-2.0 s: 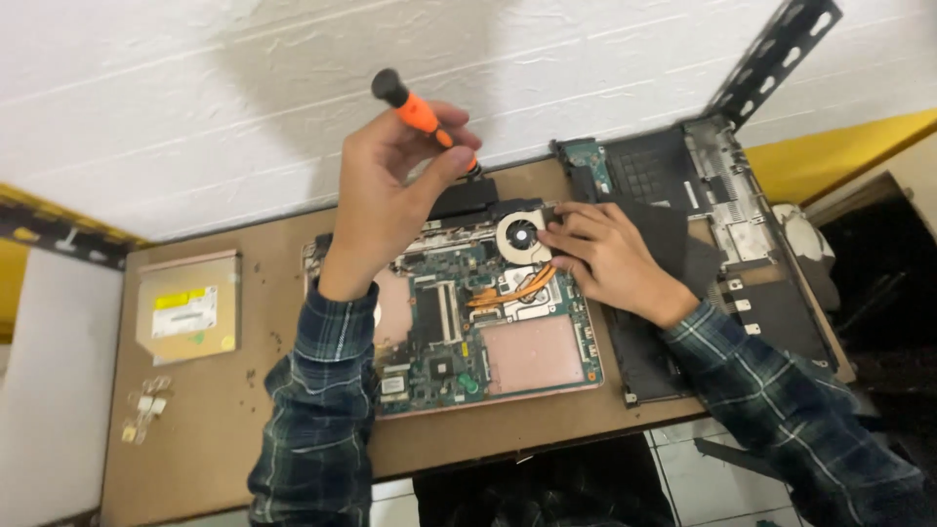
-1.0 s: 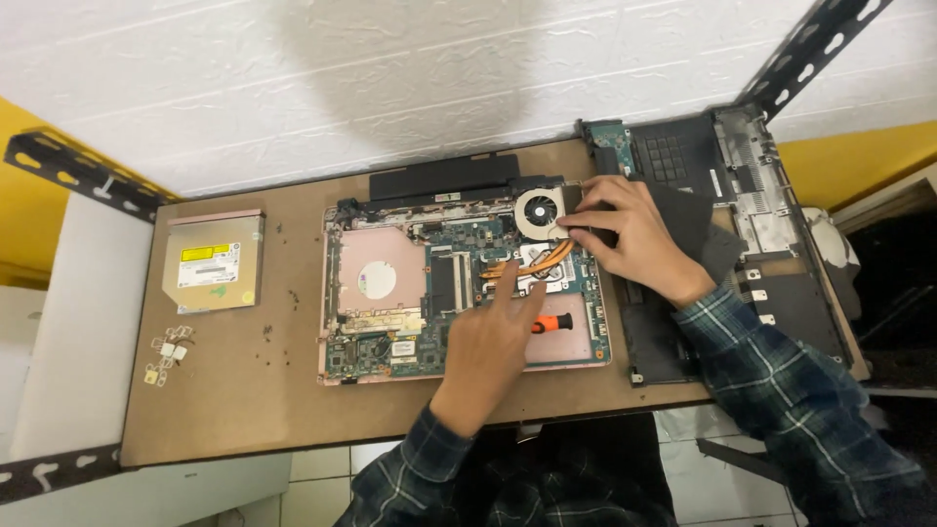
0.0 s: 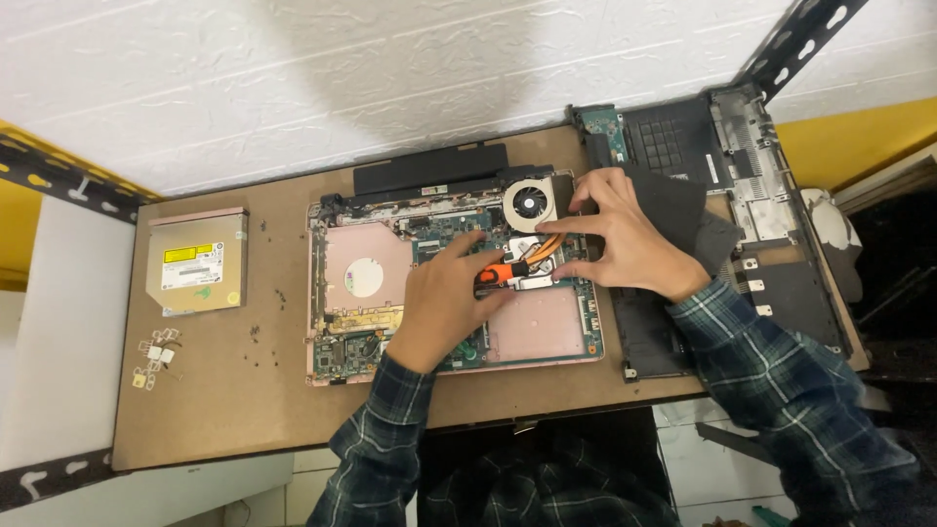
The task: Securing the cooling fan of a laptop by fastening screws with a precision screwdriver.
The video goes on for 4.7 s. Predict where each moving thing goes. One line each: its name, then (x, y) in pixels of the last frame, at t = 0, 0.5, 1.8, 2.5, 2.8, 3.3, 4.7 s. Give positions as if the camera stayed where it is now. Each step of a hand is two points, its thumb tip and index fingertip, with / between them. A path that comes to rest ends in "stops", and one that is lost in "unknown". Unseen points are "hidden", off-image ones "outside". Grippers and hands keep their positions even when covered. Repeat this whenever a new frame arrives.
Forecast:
orange and black precision screwdriver: (488, 275) (489, 275) (494, 277) (495, 276) (496, 276) (481, 272) (183, 417)
left hand: (510, 302)/(502, 255) (508, 293)/(504, 254) (517, 295)/(510, 252) (518, 289)/(507, 250) (519, 289)/(508, 250) (506, 286)/(493, 236) (192, 429)/(167, 410)
right hand: (550, 279)/(545, 235) (556, 278)/(544, 235) (557, 276)/(544, 232) (555, 270)/(545, 230) (553, 271)/(542, 230) (573, 263)/(536, 278) (539, 288)/(511, 285)

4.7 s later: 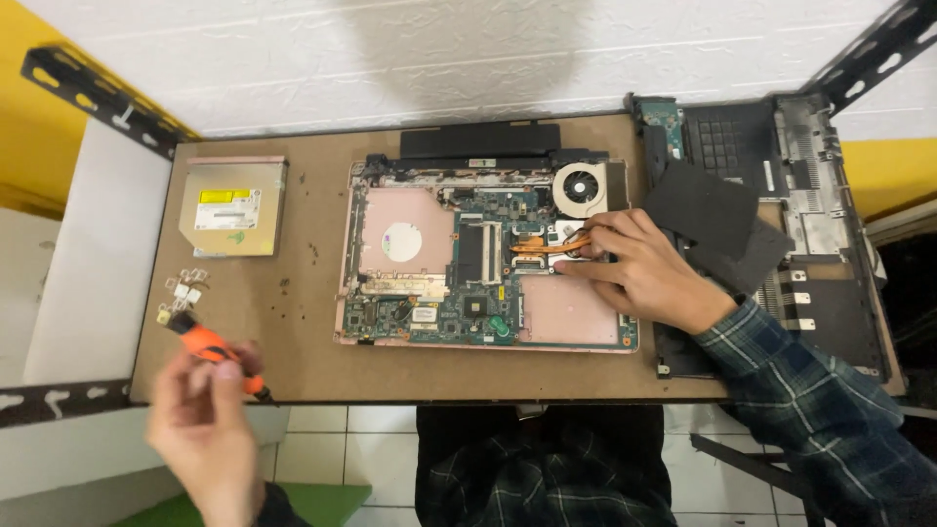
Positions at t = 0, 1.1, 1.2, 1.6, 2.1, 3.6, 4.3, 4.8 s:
orange and black precision screwdriver: (220, 353) (272, 316) (272, 314) (261, 310) (265, 314) (254, 288) (296, 314) (310, 318)
left hand: (228, 366)/(205, 343) (278, 322)/(273, 318) (279, 321)/(272, 317) (269, 323)/(261, 315) (289, 322)/(267, 306) (269, 293)/(263, 289) (339, 315)/(291, 275) (354, 324)/(311, 283)
right hand: (583, 272)/(556, 265) (591, 270)/(563, 272) (591, 269)/(563, 270) (603, 265)/(572, 259) stops

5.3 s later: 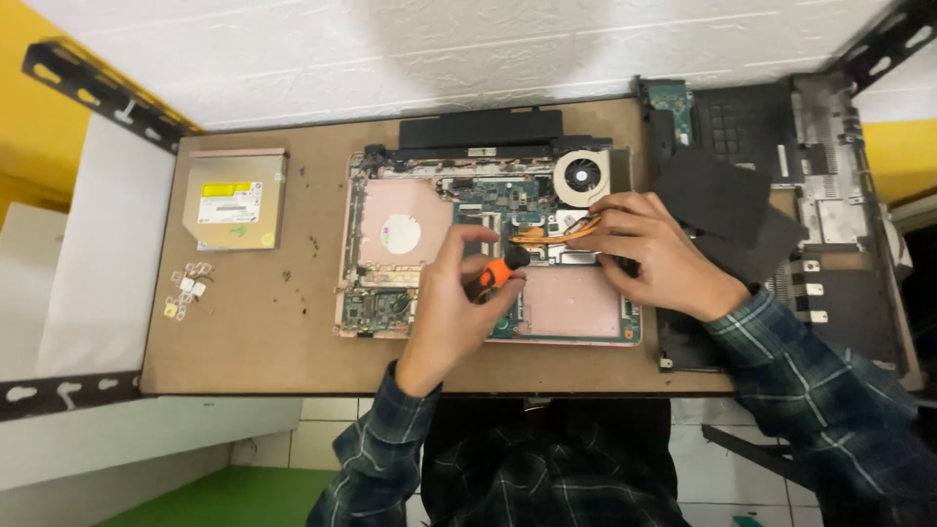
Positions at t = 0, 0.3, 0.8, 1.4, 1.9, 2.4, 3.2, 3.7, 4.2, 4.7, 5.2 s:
orange and black precision screwdriver: (492, 277) (534, 255) (540, 249) (543, 247) (502, 240) (515, 252) (527, 250) (528, 250) (538, 258) (535, 253) (522, 249)
left hand: (521, 288)/(497, 241) (544, 272)/(536, 221) (565, 274)/(545, 219) (572, 268)/(552, 221) (519, 238)/(525, 221) (538, 253)/(530, 233) (552, 251)/(541, 233) (550, 249)/(542, 231) (565, 256)/(557, 238) (568, 255)/(555, 241) (554, 250)/(538, 238)
right hand: (600, 255)/(575, 248) (602, 253)/(585, 245) (574, 266)/(574, 263) (580, 257)/(584, 258) (593, 249)/(594, 251) (596, 248)/(595, 225) (595, 251)/(590, 226) (594, 251)/(589, 228) (595, 250)/(590, 222) (594, 252)/(592, 218) (584, 256)/(590, 211)

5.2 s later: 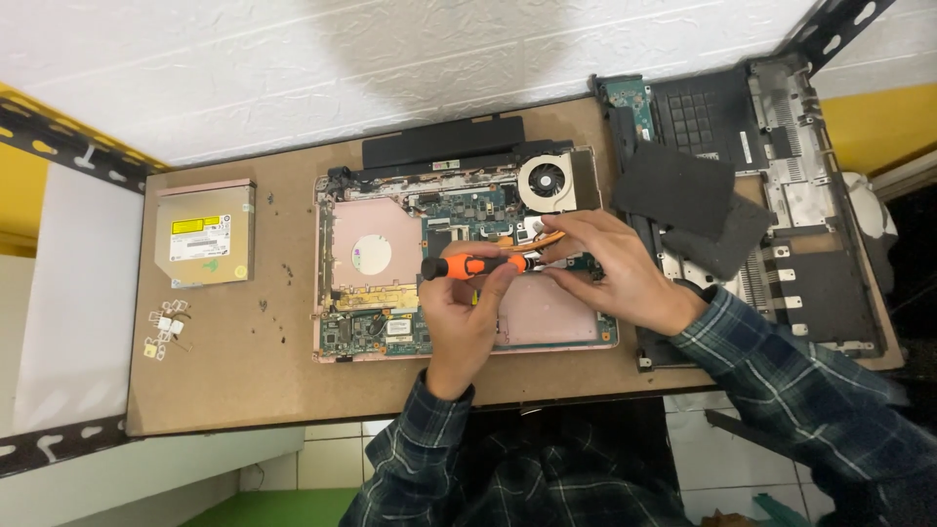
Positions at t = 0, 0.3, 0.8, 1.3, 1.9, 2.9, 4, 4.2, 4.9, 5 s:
orange and black precision screwdriver: (479, 265) (476, 263) (475, 249) (479, 251) (485, 251) stops
left hand: (510, 264)/(494, 253) (510, 262)/(494, 251) (508, 251)/(488, 243) (511, 254)/(490, 241) (518, 256)/(495, 243) (509, 259)/(500, 228) stops
right hand: (546, 264)/(545, 220) (546, 267)/(542, 220) (548, 260)/(538, 252) (545, 276)/(539, 269) stops

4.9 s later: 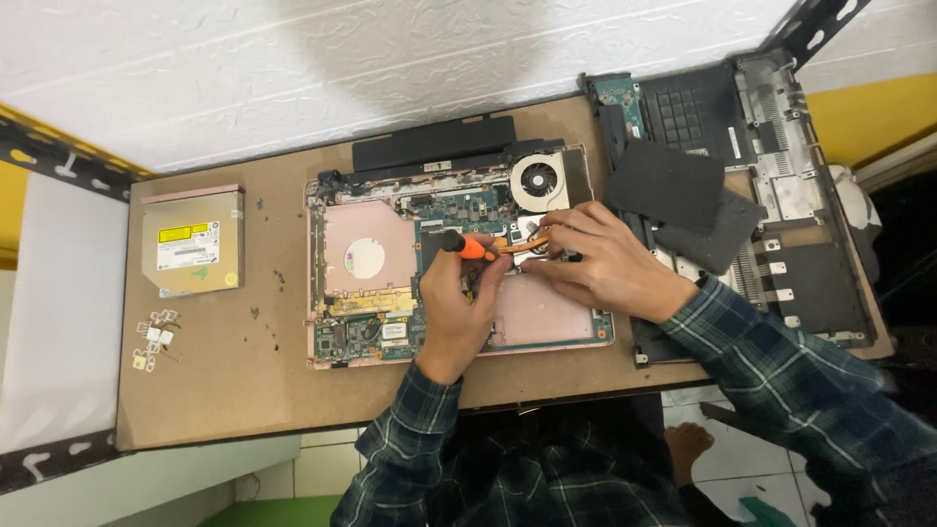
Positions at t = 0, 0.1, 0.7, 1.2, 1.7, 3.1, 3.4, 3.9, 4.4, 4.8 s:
orange and black precision screwdriver: (479, 250) (479, 250) (494, 244) (504, 244) (506, 246) (517, 238) (510, 233) (508, 243) (535, 244) (528, 232)
left hand: (506, 259)/(489, 238) (507, 257)/(490, 236) (507, 261)/(503, 234) (514, 263)/(513, 238) (532, 259)/(513, 229) (551, 253)/(522, 221) (524, 255)/(522, 225) (539, 251)/(526, 209) (546, 260)/(534, 213) (545, 247)/(538, 217)
right hand: (538, 269)/(535, 270) (539, 268)/(536, 269) (526, 261)/(519, 251) (518, 272)/(499, 199) (525, 261)/(496, 207) (526, 262)/(504, 198) (510, 270)/(503, 189) (501, 281)/(496, 191) (511, 275)/(507, 181) (502, 282)/(503, 174)

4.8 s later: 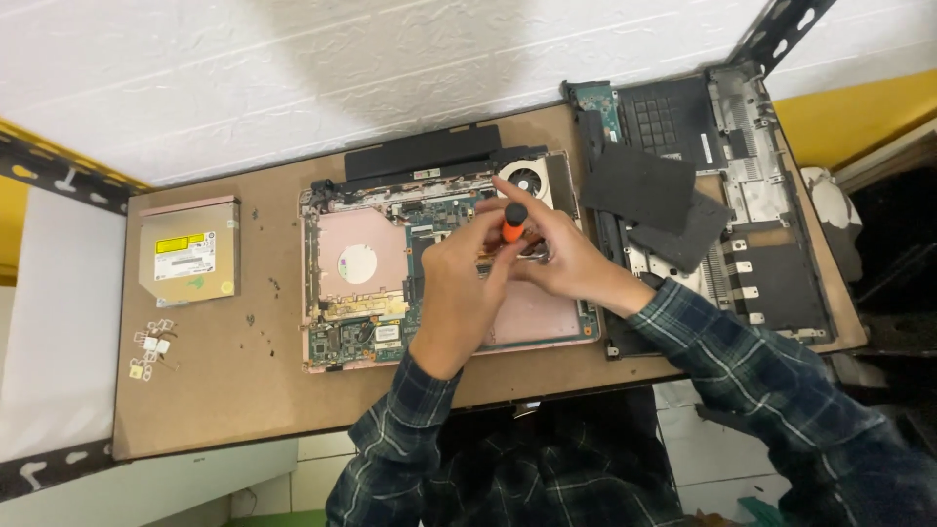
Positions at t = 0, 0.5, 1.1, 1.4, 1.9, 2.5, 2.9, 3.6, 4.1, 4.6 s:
orange and black precision screwdriver: (512, 231) (509, 243) (498, 247) (496, 245) (500, 248) (504, 240) (500, 244) stops
left hand: (529, 244)/(521, 216) (527, 254)/(503, 206) (513, 256)/(515, 216) (518, 249)/(504, 219) (522, 257)/(508, 224) (527, 252)/(518, 217) (503, 253)/(509, 234) (524, 252)/(501, 230) (523, 253)/(502, 234) (517, 251)/(500, 239)
right hand: (490, 281)/(487, 178) (489, 282)/(492, 174) (493, 266)/(475, 197) (491, 279)/(482, 185) (492, 272)/(484, 179) (492, 273)/(482, 189) (496, 269)/(481, 184) (496, 264)/(487, 188) (491, 269)/(481, 186) (492, 256)/(481, 190)

